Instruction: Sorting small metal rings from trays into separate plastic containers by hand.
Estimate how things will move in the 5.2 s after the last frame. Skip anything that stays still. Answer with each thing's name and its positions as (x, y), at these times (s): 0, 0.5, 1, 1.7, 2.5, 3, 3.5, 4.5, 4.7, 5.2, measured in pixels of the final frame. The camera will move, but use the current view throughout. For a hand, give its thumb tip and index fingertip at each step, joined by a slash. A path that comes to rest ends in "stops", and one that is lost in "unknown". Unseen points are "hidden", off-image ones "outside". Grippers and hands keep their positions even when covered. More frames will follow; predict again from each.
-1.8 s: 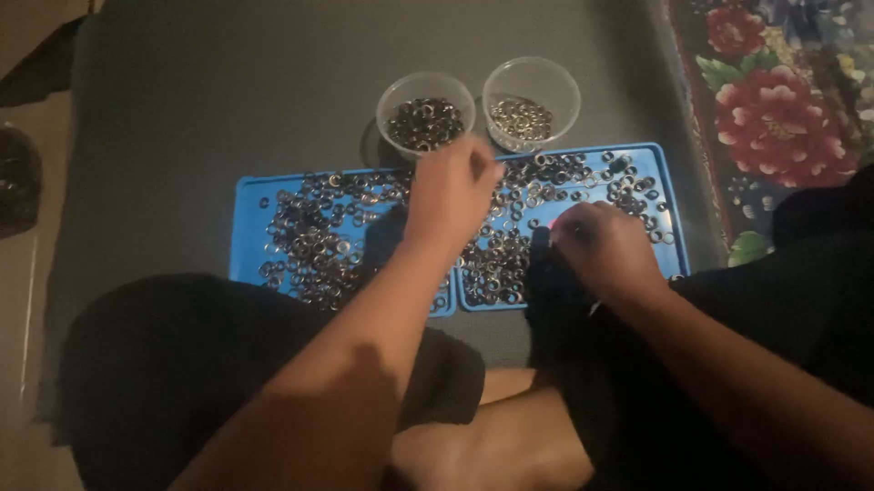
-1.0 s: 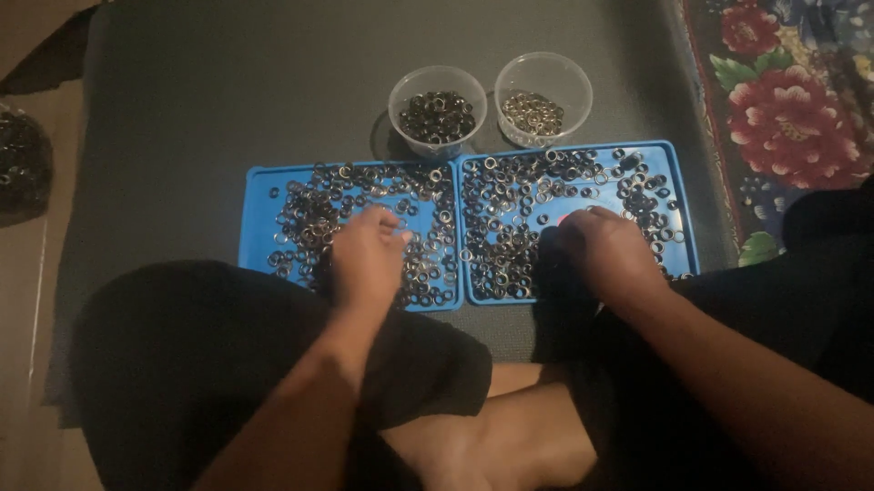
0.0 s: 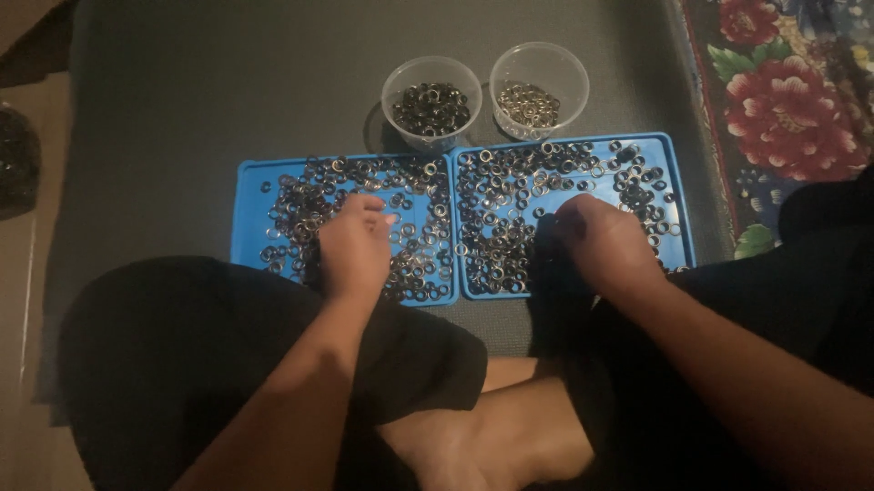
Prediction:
small bunch of metal rings: hidden hidden hidden hidden hidden hidden hidden (605, 203) (597, 208) (581, 217)
left hand: (390, 222)/(379, 214) (401, 228)/(392, 226) (402, 232)/(396, 219) (391, 240)/(385, 234) (395, 236)/(388, 232) (406, 237)/(403, 223) (387, 222)/(381, 220) (399, 226)/(392, 226) (397, 230)/(390, 228) (396, 223)/(392, 218)
right hand: (577, 235)/(562, 223) (573, 236)/(560, 222) (578, 242)/(560, 225) (576, 241)/(561, 223) (576, 242)/(558, 226) (578, 243)/(558, 227) (575, 241)/(559, 226) (613, 211)/(616, 200) (609, 210)/(605, 202) (584, 235)/(582, 222)

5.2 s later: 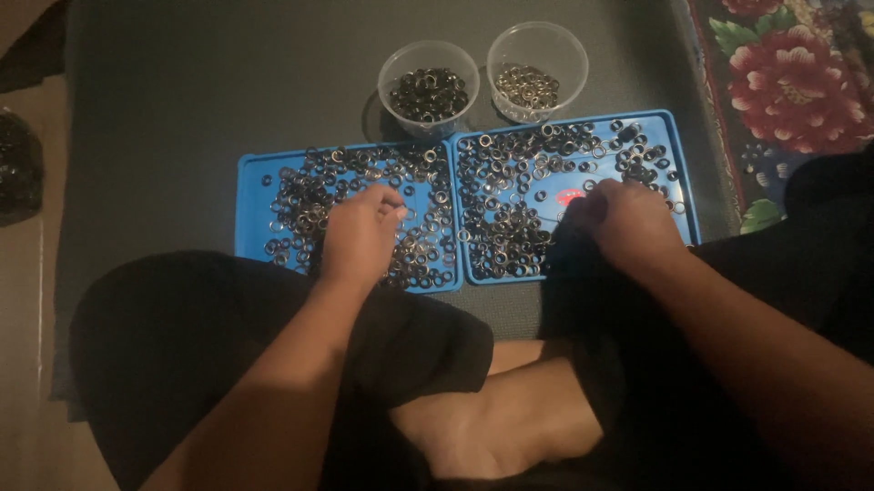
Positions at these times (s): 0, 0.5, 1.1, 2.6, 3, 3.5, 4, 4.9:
small bunch of metal rings: (396, 209) (402, 220) (395, 217) (399, 226) (403, 225) (391, 210) (397, 215) (520, 106)
small bunch of metal rings: (590, 200) (566, 205) (593, 188) (580, 216) (577, 219) (587, 204) (571, 102) hidden
left hand: (403, 213)/(399, 208) (405, 226)/(408, 220) (398, 220)/(400, 217) (405, 233)/(396, 225) (405, 229)/(399, 226) (399, 213)/(389, 212) (402, 220)/(393, 216) (525, 110)/(510, 111)
right hand: (594, 219)/(591, 206) (569, 223)/(574, 204) (602, 198)/(606, 182) (586, 236)/(576, 220) (579, 244)/(573, 224) (584, 219)/(586, 205) (571, 108)/(581, 97) (601, 203)/(600, 194)

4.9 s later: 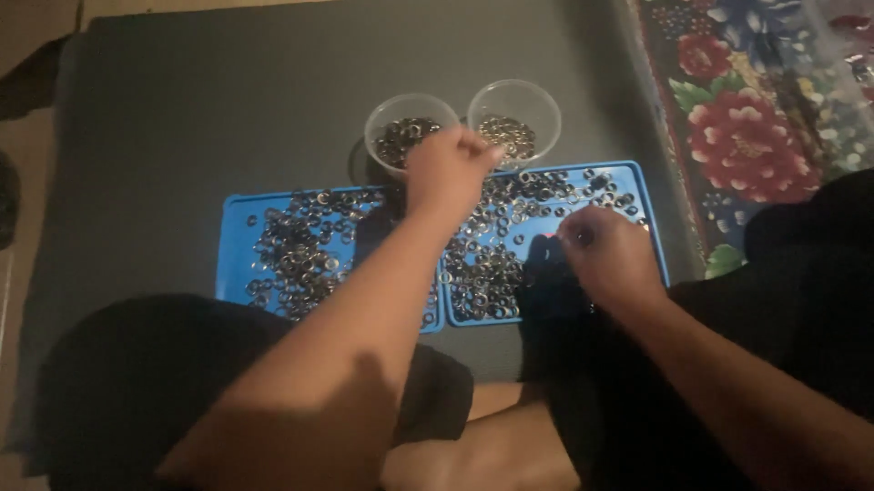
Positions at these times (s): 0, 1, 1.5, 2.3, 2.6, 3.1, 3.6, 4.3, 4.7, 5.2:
left hand: (496, 154)/(483, 155) (390, 261)/(382, 259) (395, 297)/(389, 281) (404, 292)/(392, 277) (401, 294)/(389, 274) (397, 288)/(389, 281) (410, 270)/(362, 248) (415, 266)/(357, 230) (417, 265)/(364, 230) (421, 273)/(364, 241)
right hand: (568, 242)/(567, 232) (550, 263)/(539, 246) (509, 281)/(508, 251) (534, 277)/(517, 253) (532, 292)/(507, 254) (536, 276)/(513, 262) (541, 293)/(503, 244) (523, 248)/(586, 210) (468, 295)/(492, 237) (508, 269)/(558, 230)

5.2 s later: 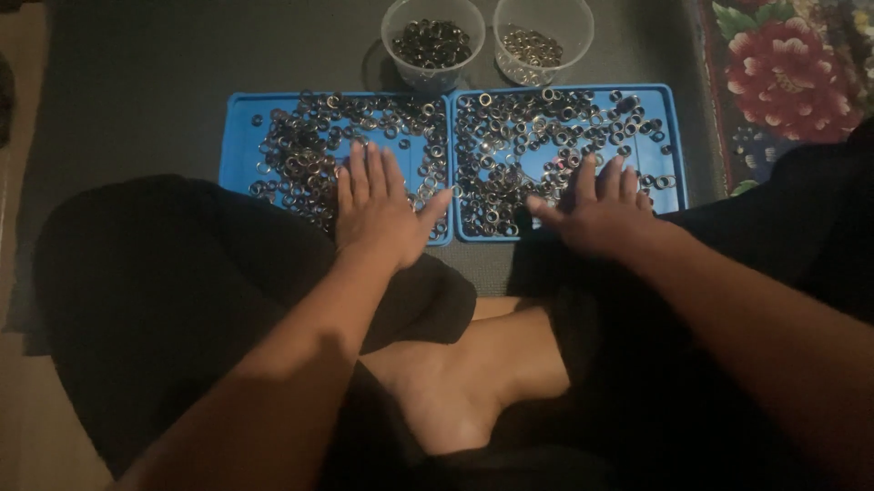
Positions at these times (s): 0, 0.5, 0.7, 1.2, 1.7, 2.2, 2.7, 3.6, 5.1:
left hand: (447, 187)/(386, 153) (442, 184)/(384, 147) (448, 188)/(399, 150) (368, 160)/(363, 146) (428, 190)/(417, 189) (422, 172)/(414, 170) (436, 179)/(428, 173) (400, 175)/(396, 175) (416, 183)/(410, 182)
right hand: (535, 191)/(589, 157) (542, 174)/(604, 143) (517, 203)/(553, 159) (575, 180)/(604, 153) (575, 179)/(578, 162) (602, 168)/(597, 156) (610, 170)/(605, 157) (600, 169)/(600, 158) (582, 174)/(586, 177)

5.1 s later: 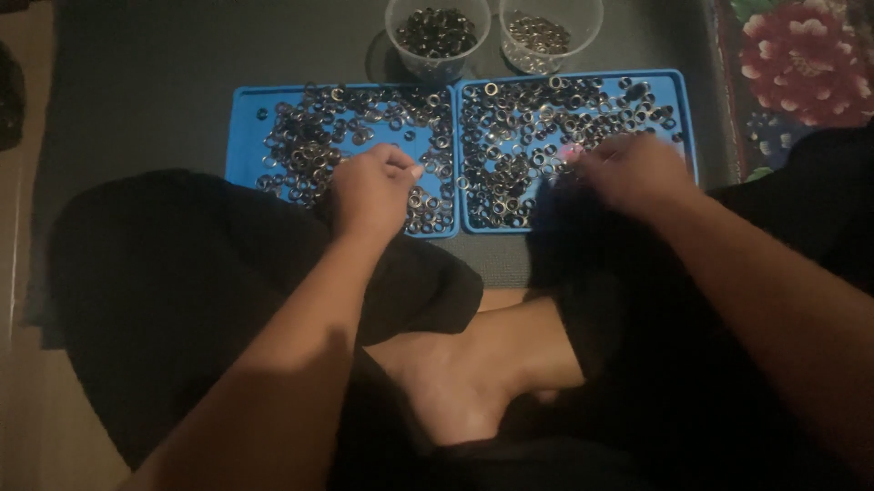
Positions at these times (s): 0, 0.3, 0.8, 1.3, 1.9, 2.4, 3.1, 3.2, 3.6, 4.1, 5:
left hand: (417, 175)/(411, 175) (414, 173)/(408, 171) (418, 180)/(420, 180) (410, 180)/(409, 177) (373, 162)/(369, 164) (386, 152)/(384, 155) (389, 156)/(379, 149) (387, 156)/(380, 151) (392, 156)/(380, 149) (406, 169)/(400, 164) (409, 179)/(399, 183)
right hand: (587, 163)/(591, 167) (606, 156)/(607, 152) (604, 144)/(594, 123) (592, 171)/(587, 160) (564, 183)/(564, 167) (562, 186)/(559, 165) (558, 182)/(557, 163) (563, 184)/(560, 166) (575, 174)/(570, 157) (553, 173)/(547, 156) (556, 178)/(545, 167)

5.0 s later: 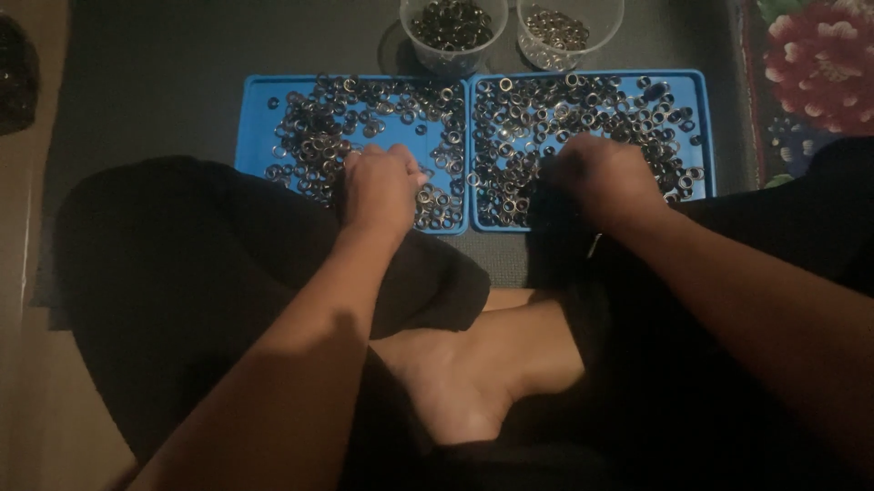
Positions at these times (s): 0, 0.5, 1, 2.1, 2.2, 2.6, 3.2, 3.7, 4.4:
left hand: (423, 178)/(412, 181) (399, 172)/(377, 174) (419, 166)/(414, 170) (421, 170)/(415, 167) (415, 167)/(408, 166) (420, 176)/(412, 176) (428, 176)/(427, 174) (399, 157)/(395, 157) (412, 170)/(400, 163)
right hand: (570, 179)/(560, 167) (581, 176)/(579, 164) (576, 184)/(564, 171) (570, 187)/(558, 168) (579, 183)/(572, 163) (576, 177)/(572, 164) (572, 178)/(567, 169) (577, 182)/(572, 166) (564, 172)/(549, 151)

